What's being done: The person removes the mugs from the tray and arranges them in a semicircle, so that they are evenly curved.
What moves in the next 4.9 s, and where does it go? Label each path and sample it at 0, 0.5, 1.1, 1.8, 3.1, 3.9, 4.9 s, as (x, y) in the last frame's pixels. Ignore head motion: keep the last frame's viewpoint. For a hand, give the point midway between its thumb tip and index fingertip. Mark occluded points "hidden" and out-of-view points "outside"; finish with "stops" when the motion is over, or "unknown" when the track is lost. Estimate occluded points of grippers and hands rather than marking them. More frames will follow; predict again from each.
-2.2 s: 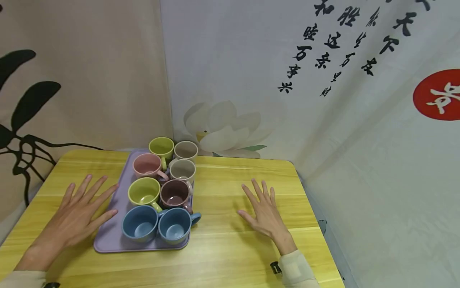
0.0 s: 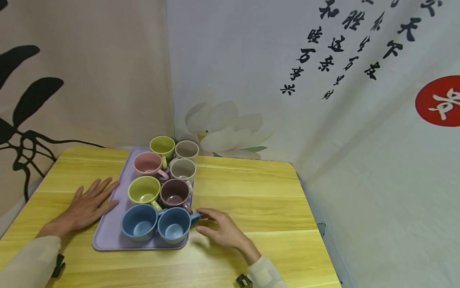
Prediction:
blue mug: (174, 226) (175, 226) (176, 227) (176, 228) (228, 217) (253, 204) (277, 200)
right hand: (193, 219) (190, 222) (190, 228) (190, 233) (239, 230) (258, 221) (275, 217)

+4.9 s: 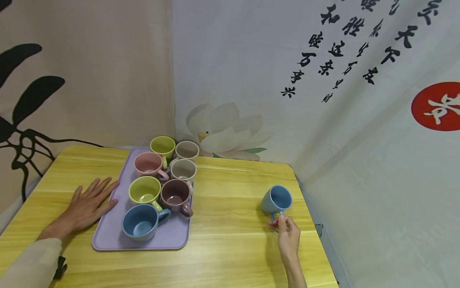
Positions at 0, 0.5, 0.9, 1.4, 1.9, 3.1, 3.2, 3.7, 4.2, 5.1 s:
blue mug: (277, 201) (290, 204) (302, 211) (309, 216) stops
right hand: (274, 218) (277, 219) (283, 221) (287, 222) (286, 221) (289, 222) (287, 221) (266, 213) (247, 212) (225, 210)

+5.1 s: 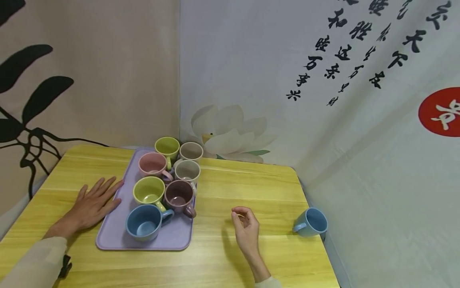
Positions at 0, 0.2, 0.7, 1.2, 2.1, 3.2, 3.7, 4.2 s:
right hand: (229, 212) (226, 210) (219, 210) (208, 209) (187, 213) (184, 214) (184, 215) (188, 214)

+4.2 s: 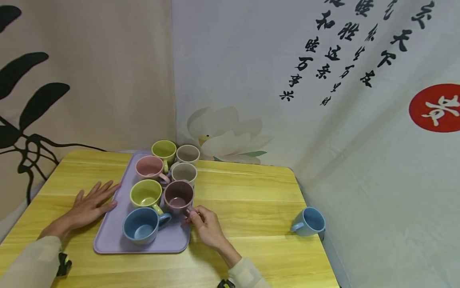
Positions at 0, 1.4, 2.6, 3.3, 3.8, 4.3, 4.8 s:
dark mauve mug: (179, 197) (230, 190) (274, 191) (284, 194) (284, 194) (286, 196) (291, 198)
right hand: (185, 216) (229, 210) (263, 207) (271, 208) (271, 207) (273, 208) (275, 208)

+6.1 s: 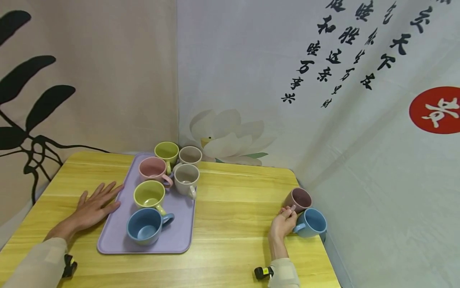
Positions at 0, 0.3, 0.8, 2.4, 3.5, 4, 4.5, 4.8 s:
right hand: (285, 208) (285, 208) (283, 208) (242, 209) (192, 209) (173, 213) (164, 221) (164, 227)

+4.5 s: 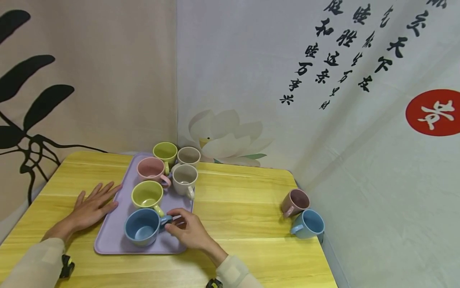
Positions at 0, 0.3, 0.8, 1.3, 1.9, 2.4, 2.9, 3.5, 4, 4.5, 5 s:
blue mug: (143, 227) (143, 228) (143, 230) (147, 226) (163, 225) (179, 221) (193, 216) (208, 211) (222, 203) (233, 199) (239, 196)
right hand: (162, 221) (162, 227) (160, 233) (164, 234) (179, 234) (192, 232) (204, 229) (217, 226) (227, 219) (235, 214) (239, 213)

